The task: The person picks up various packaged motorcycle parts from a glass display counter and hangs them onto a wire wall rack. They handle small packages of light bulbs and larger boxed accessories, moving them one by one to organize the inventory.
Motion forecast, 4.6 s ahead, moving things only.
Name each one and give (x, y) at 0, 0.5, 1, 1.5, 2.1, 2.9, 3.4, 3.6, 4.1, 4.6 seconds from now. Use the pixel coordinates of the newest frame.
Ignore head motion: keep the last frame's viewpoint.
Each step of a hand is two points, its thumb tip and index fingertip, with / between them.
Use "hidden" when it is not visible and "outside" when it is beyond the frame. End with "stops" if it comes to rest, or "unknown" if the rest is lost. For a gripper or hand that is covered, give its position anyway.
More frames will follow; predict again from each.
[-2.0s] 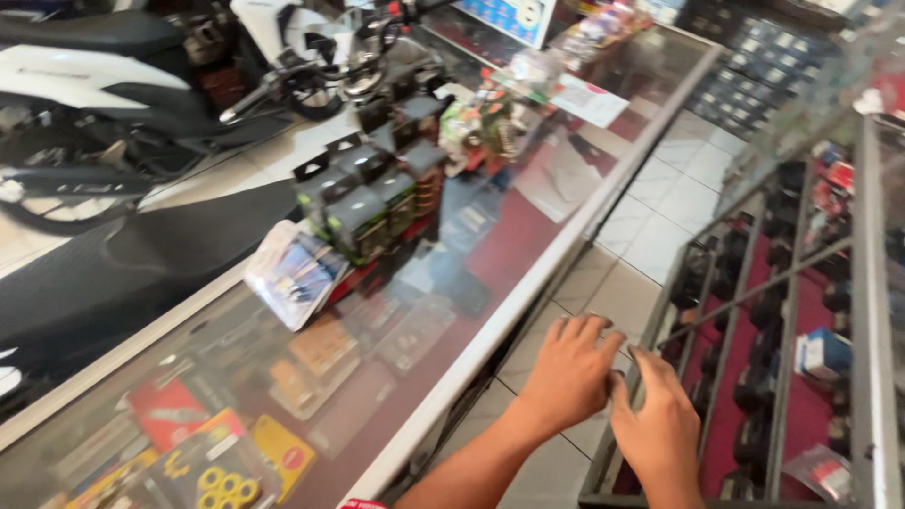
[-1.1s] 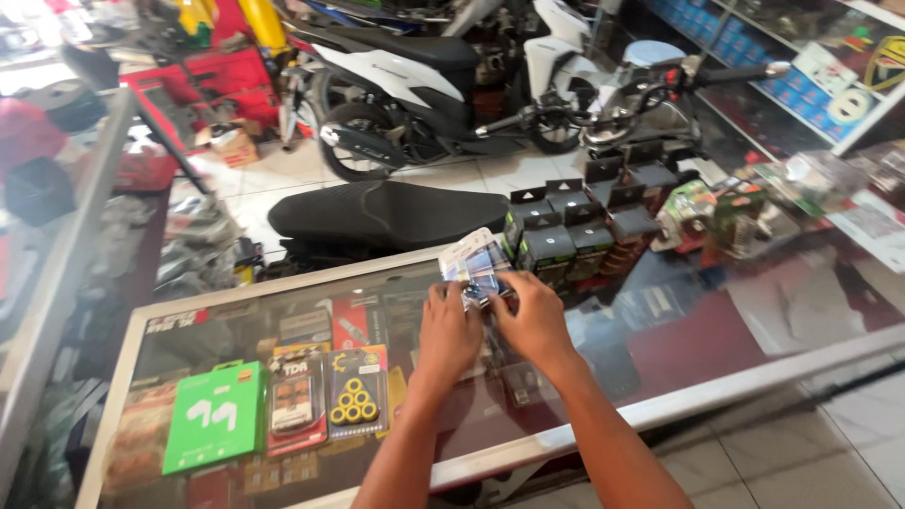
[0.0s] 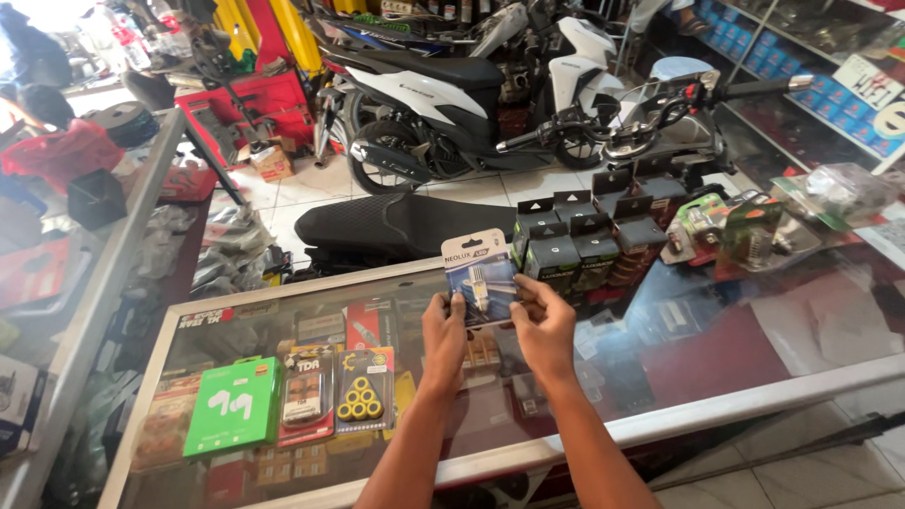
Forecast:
blue and white Neolux LED bulb pack: (479, 280) (583, 358) (733, 489) outside outside hidden hidden hidden hidden hidden
left hand: (458, 294)/(468, 303) (555, 359)/(574, 363) (694, 478)/(707, 492) outside outside unknown
right hand: (514, 304)/(515, 277) (609, 379)/(608, 363) outside outside outside unknown

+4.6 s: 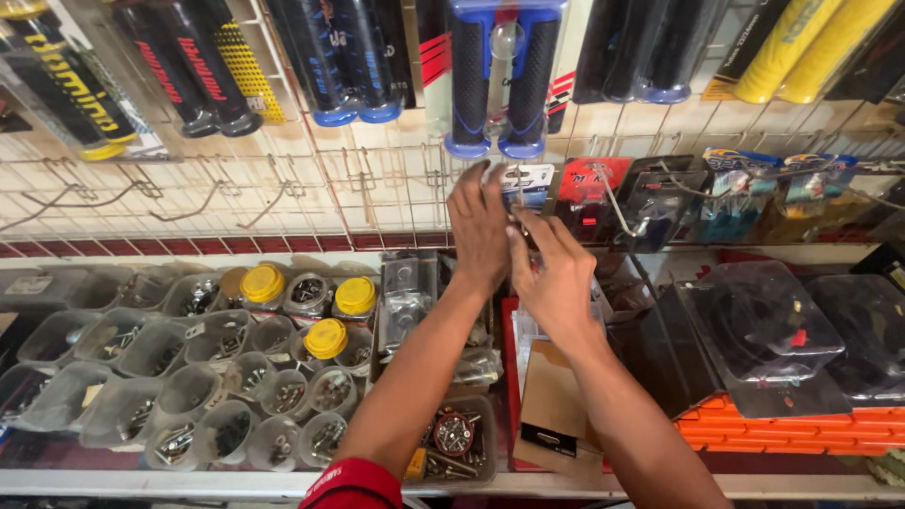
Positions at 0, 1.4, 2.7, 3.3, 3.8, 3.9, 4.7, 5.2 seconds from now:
blue and white Neolux LED bulb pack: (525, 198) (531, 204) (552, 285) hidden hidden hidden hidden hidden
left hand: (513, 208)/(499, 164) (506, 250)/(498, 185) outside outside unknown
right hand: (517, 232)/(520, 210) (521, 258)/(541, 214) outside/(418, 492) outside outside unknown

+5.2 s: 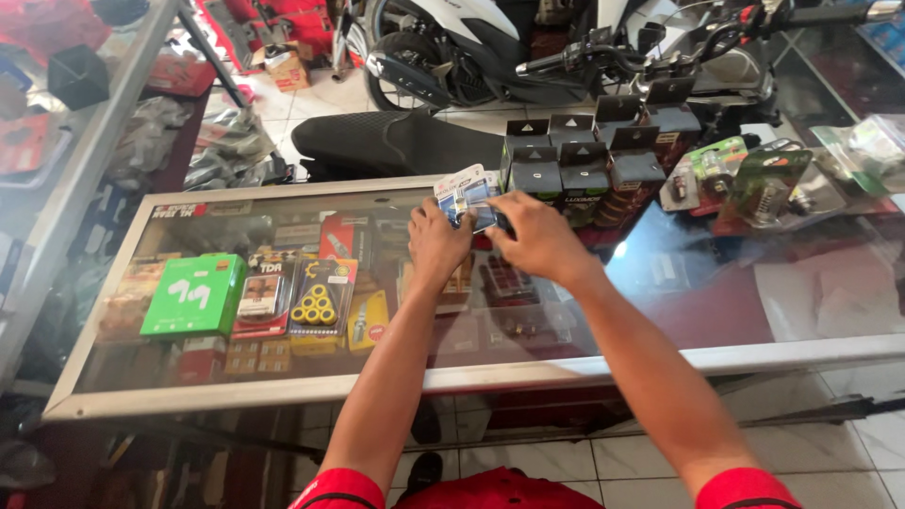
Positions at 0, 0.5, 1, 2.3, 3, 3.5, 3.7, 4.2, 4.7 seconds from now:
blue Neolux bulb pack with red logo: (470, 201) (457, 148) (449, 171) (566, 455) outside outside outside outside hidden
left hand: (473, 214)/(433, 203) (457, 165)/(416, 158) (455, 184)/(417, 165) (569, 423)/(568, 392) outside outside outside outside unknown
right hand: (489, 233)/(488, 202) (464, 195)/(462, 157) (475, 193)/(480, 163) (588, 422)/(590, 410) outside outside outside unknown

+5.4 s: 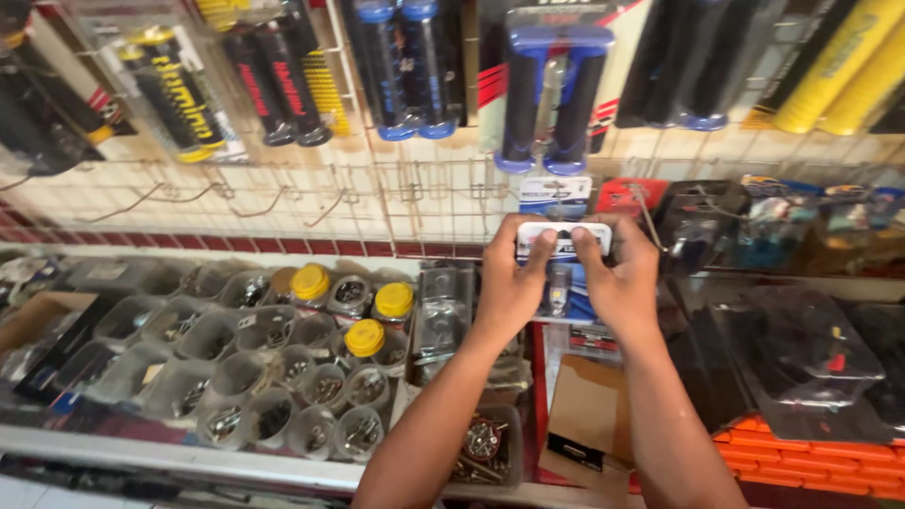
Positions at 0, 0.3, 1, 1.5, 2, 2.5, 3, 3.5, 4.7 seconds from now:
blue Neolux bulb pack with red logo: (561, 271) (566, 275) (556, 211) (556, 211) (556, 213) (556, 216) (555, 229) (555, 229) hidden
left hand: (553, 229)/(547, 227) (556, 235)/(556, 233) (545, 198)/(523, 181) (545, 200)/(523, 186) (543, 207)/(519, 189) (540, 223)/(515, 201) (529, 287)/(509, 254) (466, 371)/(447, 319) outside
right hand: (577, 231)/(583, 229) (582, 235)/(583, 233) (576, 208)/(589, 178) (574, 208)/(588, 173) (570, 216)/(595, 172) (568, 230)/(601, 182) (564, 278)/(579, 249) (490, 382)/(487, 338) outside

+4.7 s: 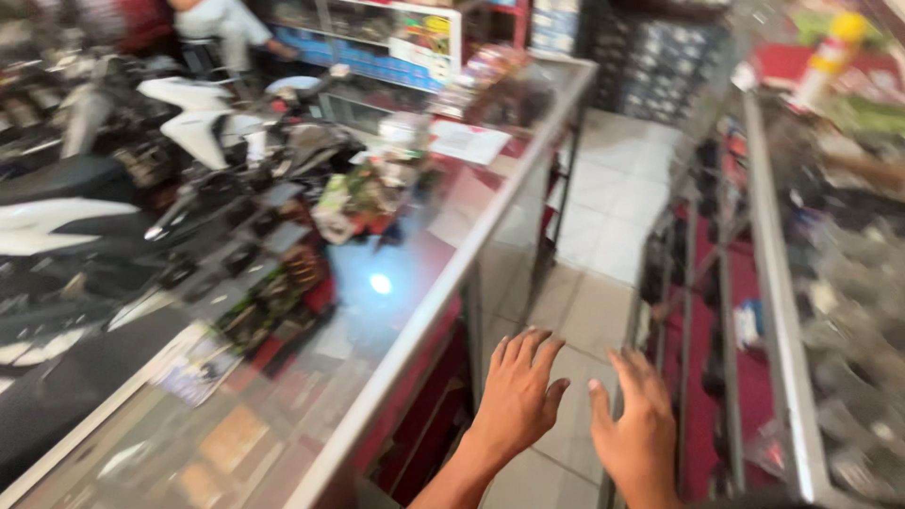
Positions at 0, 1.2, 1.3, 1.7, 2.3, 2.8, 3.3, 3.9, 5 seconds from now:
dark blue Neolux LED bulb pack: (195, 366) (195, 366) (195, 366) (195, 366) (174, 371) (157, 373) (184, 370) (252, 370) (442, 276)
left hand: (562, 385)/(559, 340) (342, 442)/(311, 408) (341, 434)/(308, 404) (297, 397)/(261, 376) (159, 406)/(138, 421) (158, 413)/(144, 413) (180, 415)/(163, 407) (251, 406)/(225, 391) (427, 308)/(423, 299)
right hand: (593, 385)/(611, 348) (352, 424)/(342, 388) (353, 420)/(338, 387) (315, 389)/(286, 368) (197, 403)/(175, 390) (198, 396)/(181, 386) (210, 360)/(195, 319) (283, 349)/(280, 337) (441, 258)/(441, 257)

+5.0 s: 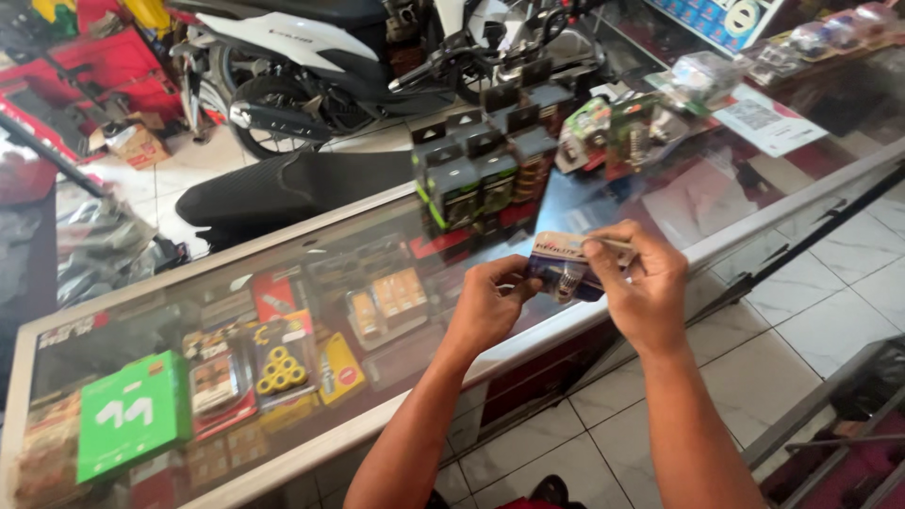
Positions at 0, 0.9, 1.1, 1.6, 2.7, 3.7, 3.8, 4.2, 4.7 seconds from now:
dark blue Neolux LED bulb pack: (573, 269) (749, 330) (780, 361) (797, 407) outside outside hidden hidden hidden
left hand: (539, 282)/(541, 271) (777, 333)/(757, 322) (826, 348)/(802, 338) (865, 376)/(859, 371) outside unknown
right hand: (587, 245)/(587, 244) (809, 311)/(809, 310) (844, 340)/(836, 341) (876, 394)/(871, 394) outside unknown

